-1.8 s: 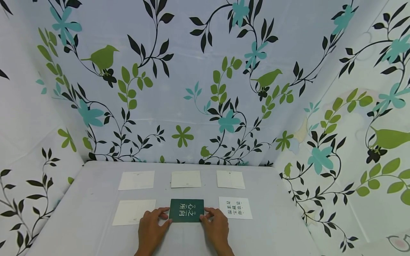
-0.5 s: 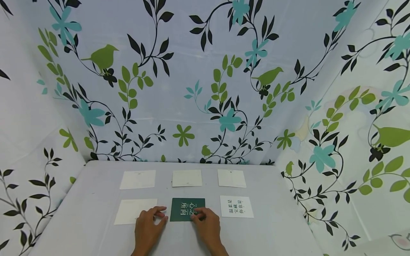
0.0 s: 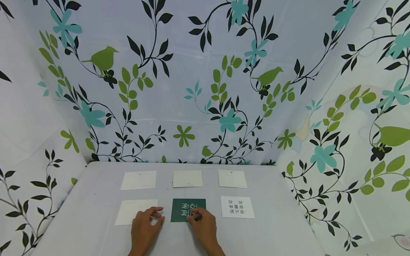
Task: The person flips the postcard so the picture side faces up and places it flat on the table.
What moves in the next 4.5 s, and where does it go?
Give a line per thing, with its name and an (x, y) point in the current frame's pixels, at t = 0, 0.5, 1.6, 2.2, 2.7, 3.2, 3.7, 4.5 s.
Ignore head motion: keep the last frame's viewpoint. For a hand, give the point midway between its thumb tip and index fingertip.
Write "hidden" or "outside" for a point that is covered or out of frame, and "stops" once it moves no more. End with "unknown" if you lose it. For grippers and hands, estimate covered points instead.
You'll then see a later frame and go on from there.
left hand: (160, 212) (156, 212) (141, 211) (133, 211) (126, 212) (124, 212) (126, 211) (129, 209)
right hand: (186, 213) (183, 213) (177, 213) (173, 212) (170, 213) (167, 215) (162, 214) (157, 213)

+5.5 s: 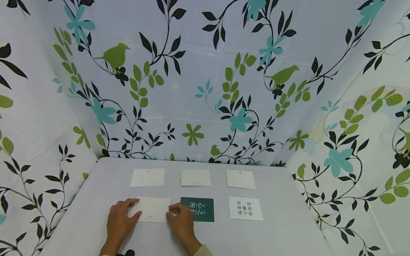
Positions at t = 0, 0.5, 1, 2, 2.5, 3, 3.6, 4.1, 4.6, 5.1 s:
left hand: (136, 206) (137, 207) (137, 207) (137, 207) (135, 205) (132, 206) (127, 205) stops

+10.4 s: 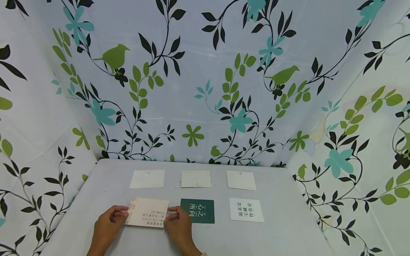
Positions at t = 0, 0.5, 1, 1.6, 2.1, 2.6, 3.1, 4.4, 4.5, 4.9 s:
postcard with a pink printed face and cream back: (147, 212) (147, 213) (146, 216) (146, 216) (146, 217) (145, 219) stops
right hand: (164, 215) (161, 217) (161, 222) stops

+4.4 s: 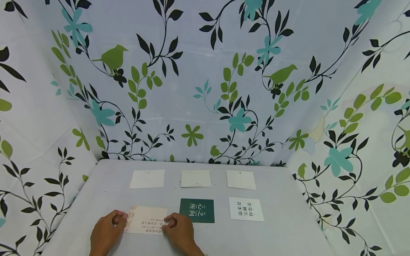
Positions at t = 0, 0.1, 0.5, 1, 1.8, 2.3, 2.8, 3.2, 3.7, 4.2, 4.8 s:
left hand: (122, 216) (122, 216) (122, 215) (122, 216) (122, 215) (122, 215) (122, 215) (122, 215) (123, 216) (127, 215) (133, 211)
right hand: (161, 223) (161, 223) (161, 223) (162, 223) (162, 223) (163, 224) (163, 224) (163, 224) (162, 223) (164, 220) (168, 215)

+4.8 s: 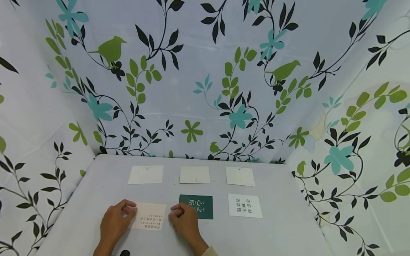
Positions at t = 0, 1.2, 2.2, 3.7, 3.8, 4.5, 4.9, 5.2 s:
left hand: (132, 208) (131, 191) (127, 179) (130, 177) stops
right hand: (167, 212) (167, 192) (161, 178) (159, 174) (159, 175) (163, 175) stops

